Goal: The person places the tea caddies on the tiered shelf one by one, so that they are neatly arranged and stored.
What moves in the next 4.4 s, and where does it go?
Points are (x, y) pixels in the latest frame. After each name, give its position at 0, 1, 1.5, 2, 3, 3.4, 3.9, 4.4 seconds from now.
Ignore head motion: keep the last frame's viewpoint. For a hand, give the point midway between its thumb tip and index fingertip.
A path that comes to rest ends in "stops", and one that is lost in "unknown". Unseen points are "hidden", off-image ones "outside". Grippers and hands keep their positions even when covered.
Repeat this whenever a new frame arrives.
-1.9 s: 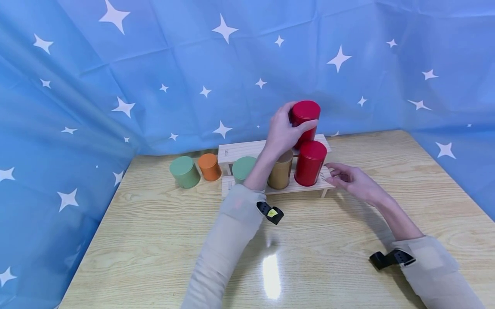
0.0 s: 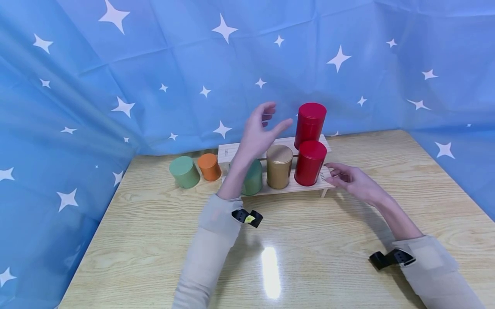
wide green tea caddy: (185, 172) (185, 172) (185, 172) (185, 172) (185, 171) (183, 172) (180, 163) (187, 155)
left hand: (290, 111) (234, 133) (210, 144) (189, 152) (189, 165) (188, 163) (184, 156) (192, 148)

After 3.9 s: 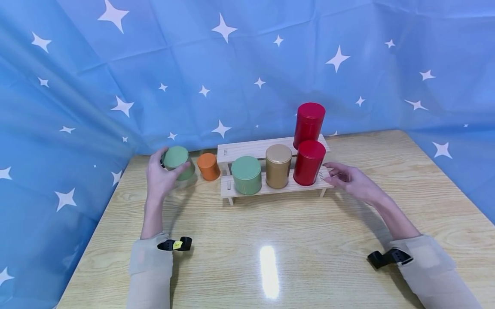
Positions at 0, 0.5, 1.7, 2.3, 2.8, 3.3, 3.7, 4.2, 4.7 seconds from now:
wide green tea caddy: (179, 163) (186, 155) (224, 140) (249, 132) (266, 130) (274, 132) stops
left hand: (183, 155) (191, 148) (231, 133) (256, 123) (275, 121) (283, 122) (283, 122) (285, 122) (280, 120)

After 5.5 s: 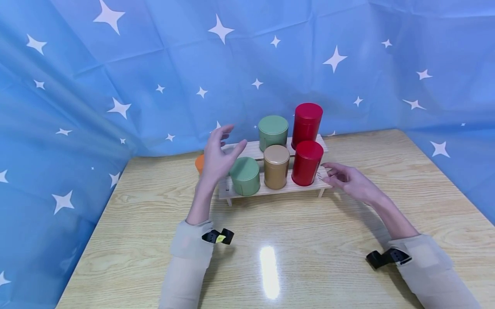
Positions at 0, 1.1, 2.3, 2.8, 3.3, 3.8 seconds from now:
small orange tea caddy: (202, 166) (202, 166) (205, 167) (205, 168) (198, 160) (194, 152)
left hand: (246, 133) (210, 148) (212, 162) (211, 163) (204, 155) (200, 146)

